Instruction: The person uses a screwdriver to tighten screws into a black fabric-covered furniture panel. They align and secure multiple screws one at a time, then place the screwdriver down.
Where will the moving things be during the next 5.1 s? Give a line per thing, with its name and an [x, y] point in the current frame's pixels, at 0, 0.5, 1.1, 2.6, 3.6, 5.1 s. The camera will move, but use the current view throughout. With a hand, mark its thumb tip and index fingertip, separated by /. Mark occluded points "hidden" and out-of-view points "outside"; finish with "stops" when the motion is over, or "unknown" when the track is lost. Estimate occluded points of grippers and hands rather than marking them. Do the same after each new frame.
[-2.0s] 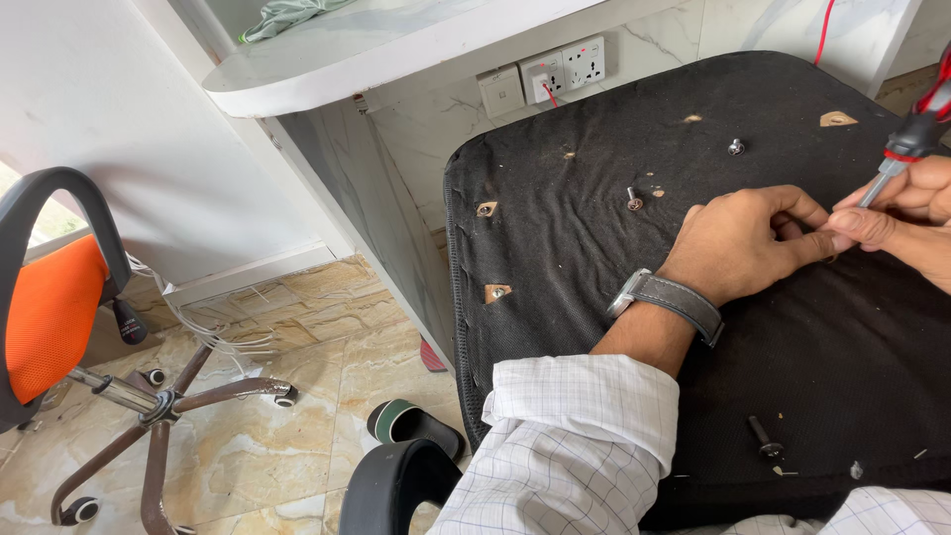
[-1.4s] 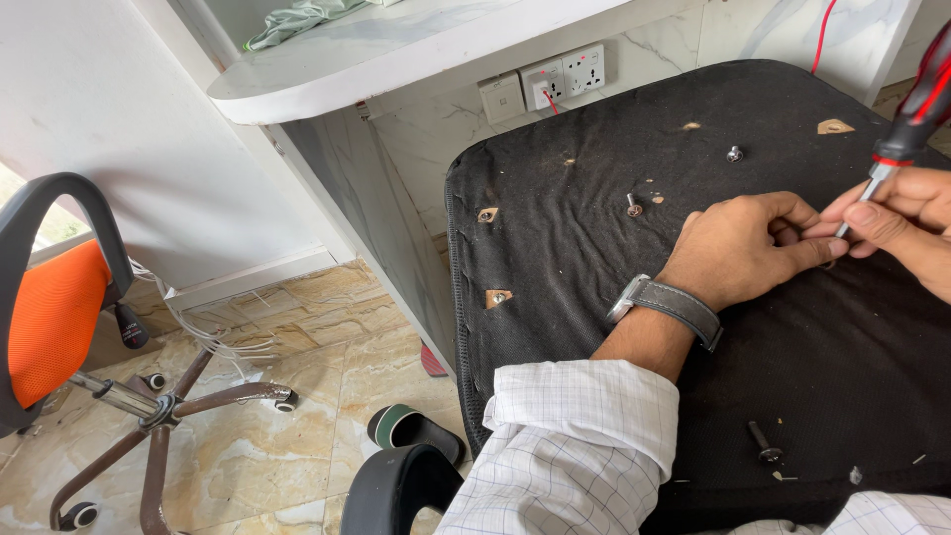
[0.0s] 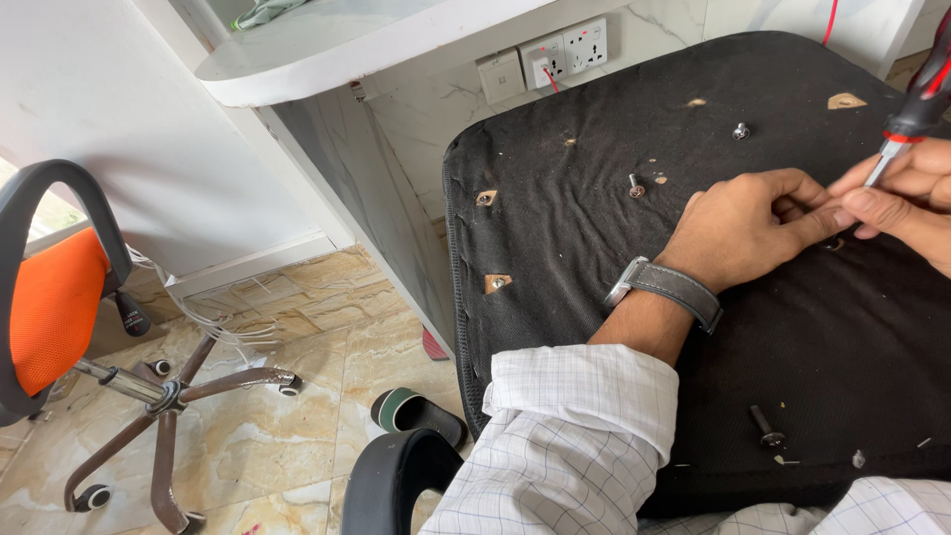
red and black screwdriver: [908, 126] [910, 145] [889, 168] [901, 155] [904, 152] [923, 155]
dark screw with washer: [834, 244] [832, 253] [842, 268] [865, 266] stops
left hand: [852, 224]/[825, 214] [849, 234]/[825, 218] [879, 203]/[855, 189] [907, 205]/[867, 200] [907, 211]/[895, 187] [913, 217]/[907, 185]
right hand: [855, 188]/[840, 185] [847, 199]/[842, 201] [855, 233]/[850, 220] [865, 233]/[862, 228] [885, 235]/[862, 214] [890, 236]/[859, 224]

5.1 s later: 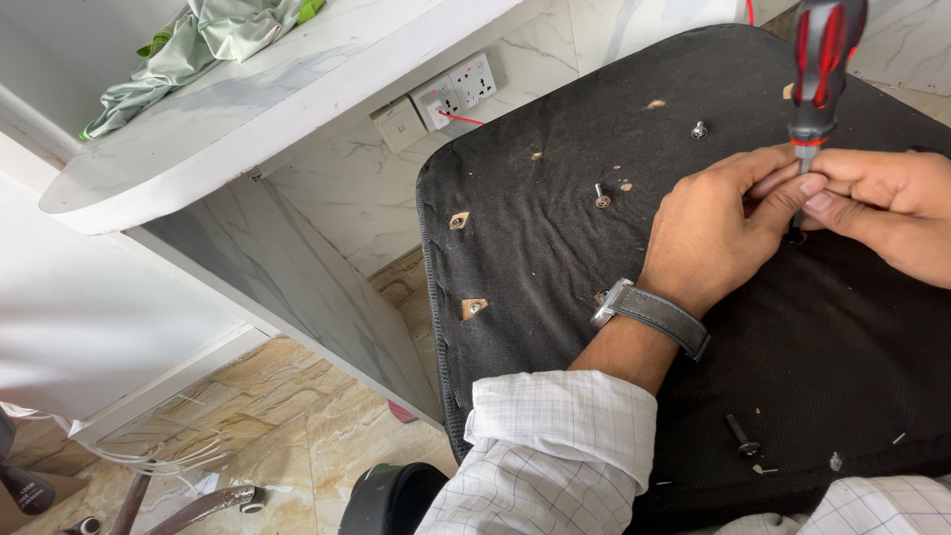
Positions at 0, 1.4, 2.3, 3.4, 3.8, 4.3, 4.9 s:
red and black screwdriver: [810, 122] [845, 119] [821, 119] [823, 118] [829, 117] [805, 122] [805, 134]
left hand: [820, 185]/[805, 153] [836, 182]/[822, 146] [832, 172]/[813, 154] [832, 174]/[814, 146] [830, 179]/[808, 146] [823, 181]/[810, 171] [825, 187]/[806, 183]

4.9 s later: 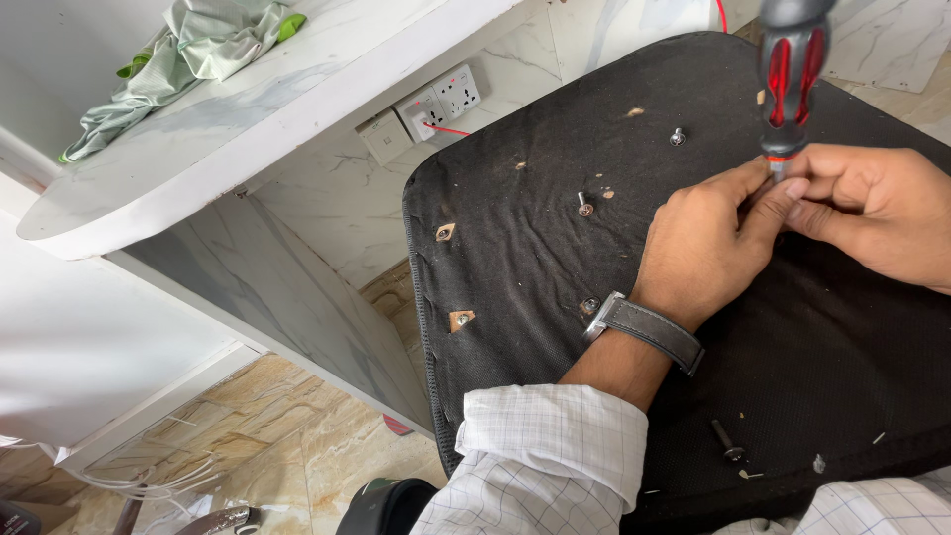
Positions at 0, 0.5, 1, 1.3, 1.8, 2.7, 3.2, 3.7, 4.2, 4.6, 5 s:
red and black screwdriver: [782, 134] [764, 132] [773, 123] [809, 127] [815, 132] [775, 129] [800, 128] [786, 120] [795, 126] [785, 120] [784, 133]
left hand: [802, 187]/[785, 183] [790, 183]/[779, 178] [786, 180]/[764, 157] [807, 190]/[791, 168] [812, 194]/[788, 175] [797, 181]/[770, 175] [799, 187]/[785, 175] [798, 182]/[773, 167] [811, 185]/[786, 156] [800, 184]/[786, 177] [810, 186]/[783, 186]
right hand: [774, 206]/[756, 201] [783, 202]/[760, 195] [788, 196]/[767, 182] [780, 200]/[770, 183] [776, 209]/[763, 188] [789, 201]/[762, 191] [780, 204]/[775, 186] [788, 193]/[762, 186] [778, 200]/[768, 193] [795, 199]/[761, 188] [777, 210]/[772, 194]

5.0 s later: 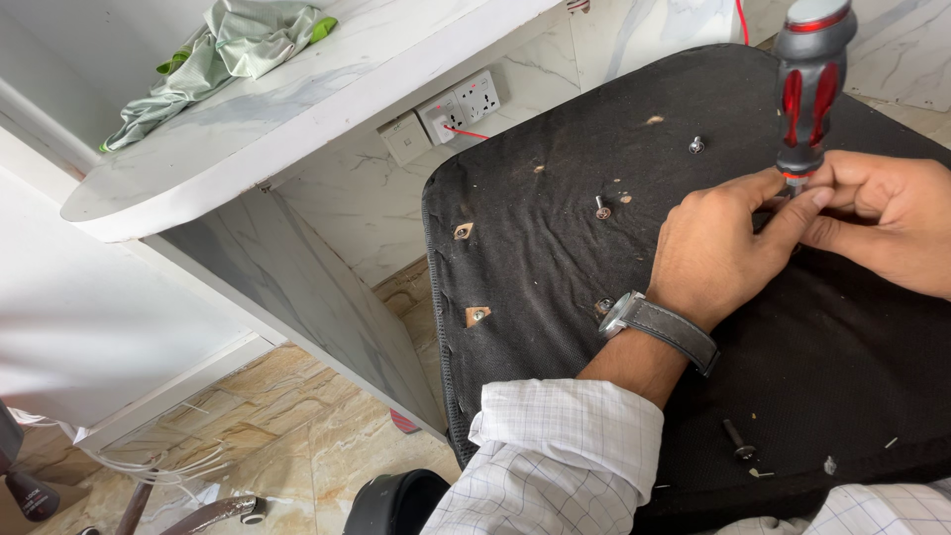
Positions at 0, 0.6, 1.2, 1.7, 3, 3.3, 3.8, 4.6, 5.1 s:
red and black screwdriver: [801, 146] [804, 139] [793, 139] [786, 140] [726, 147] [760, 117] [750, 122] [744, 145] [742, 151]
dark screw with washer: [602, 208] [602, 208] [602, 208] [602, 208] [602, 208] [602, 208] [531, 246] [644, 247] [635, 217]
left hand: [826, 198]/[798, 197] [809, 191]/[810, 168] [808, 195]/[797, 192] [813, 191]/[793, 204] [698, 226]/[684, 178] [463, 265]/[459, 233] [528, 253]/[542, 233] [653, 256]/[638, 250] [638, 224]/[629, 220]
right hand: [791, 221]/[786, 206] [788, 215]/[773, 208] [796, 211]/[777, 211] [790, 218]/[767, 207] [721, 217]/[708, 211] [730, 181]/[724, 177] [729, 186]/[722, 181] [721, 202]/[716, 199] [728, 206]/[713, 208]

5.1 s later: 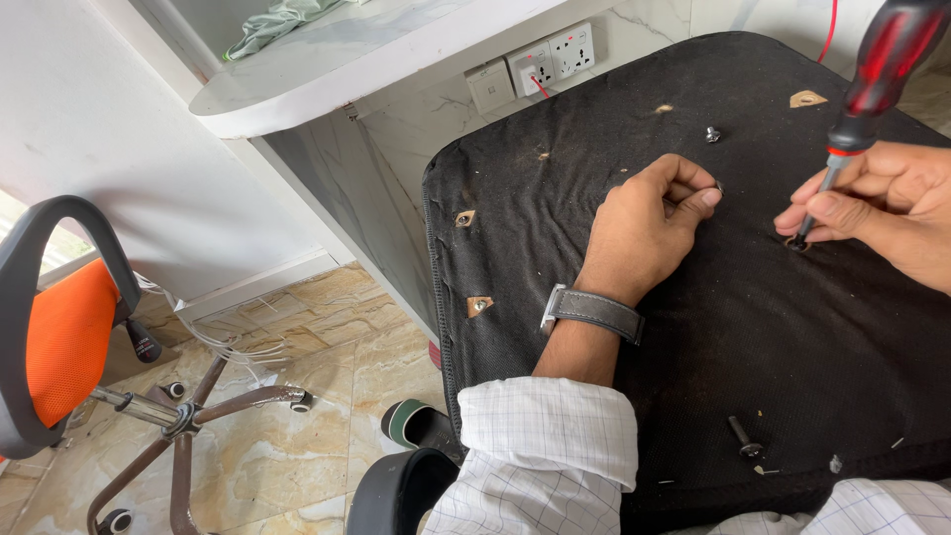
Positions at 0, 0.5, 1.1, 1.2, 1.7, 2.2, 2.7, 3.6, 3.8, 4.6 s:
red and black screwdriver: [848, 137] [859, 129] [854, 129] [861, 133] [875, 132] [861, 141] [856, 119] [846, 135] [871, 136] [892, 147]
dark screw with washer: [716, 186] [708, 183] [709, 179] [709, 179] [712, 183] [728, 199] [751, 200] [746, 188] [735, 176] [713, 186]
left hand: [717, 195]/[708, 191] [706, 185]/[699, 188] [705, 188]/[702, 165] [706, 191]/[711, 166] [719, 202]/[701, 177] [738, 217]/[730, 197] [773, 221]/[740, 216] [751, 205]/[737, 195] [742, 192]/[735, 180] [715, 163]/[721, 160]
right hand: [818, 193]/[800, 194] [823, 184]/[781, 190] [820, 190]/[796, 191] [812, 193]/[805, 201] [813, 188]/[800, 198] [811, 196]/[803, 200] [808, 187]/[801, 186] [815, 199]/[796, 196] [825, 189]/[811, 190] [835, 117]/[828, 158]

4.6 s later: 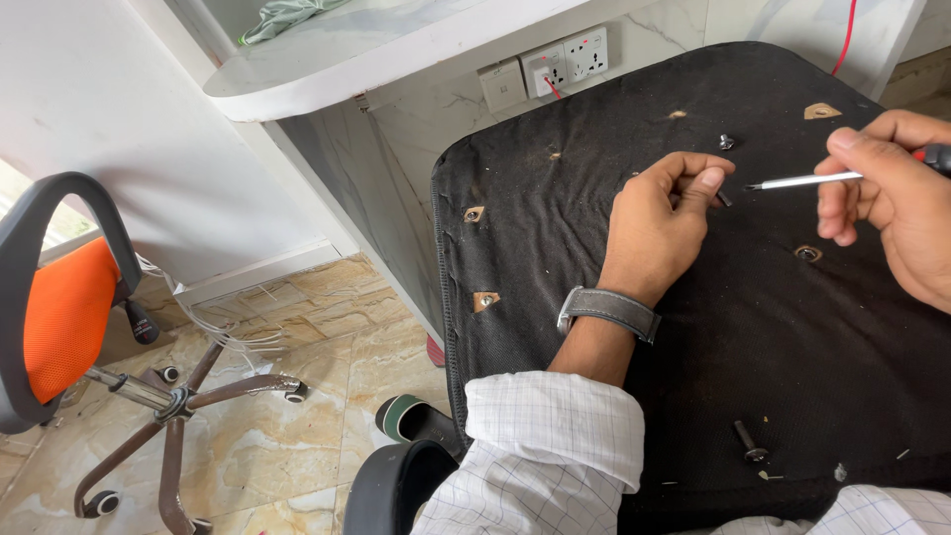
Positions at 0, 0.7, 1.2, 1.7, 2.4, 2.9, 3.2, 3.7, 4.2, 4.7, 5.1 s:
red and black screwdriver: [899, 166] [871, 177] [880, 170] [877, 173] [882, 171] outside outside outside outside outside outside
dark screw with washer: [722, 196] [730, 212] [722, 211] [726, 215] [734, 192] [855, 177] outside [945, 174] outside outside outside
left hand: [725, 173]/[730, 171] [730, 185]/[750, 180] [721, 183]/[742, 180] [728, 188]/[745, 185] [741, 202]/[748, 181] [868, 187]/[861, 169] outside outside outside outside outside
right hand: [844, 134]/[835, 175] [824, 170]/[817, 191] [831, 165]/[831, 195] [830, 167]/[826, 196] [826, 167]/[824, 193] outside outside outside outside outside outside

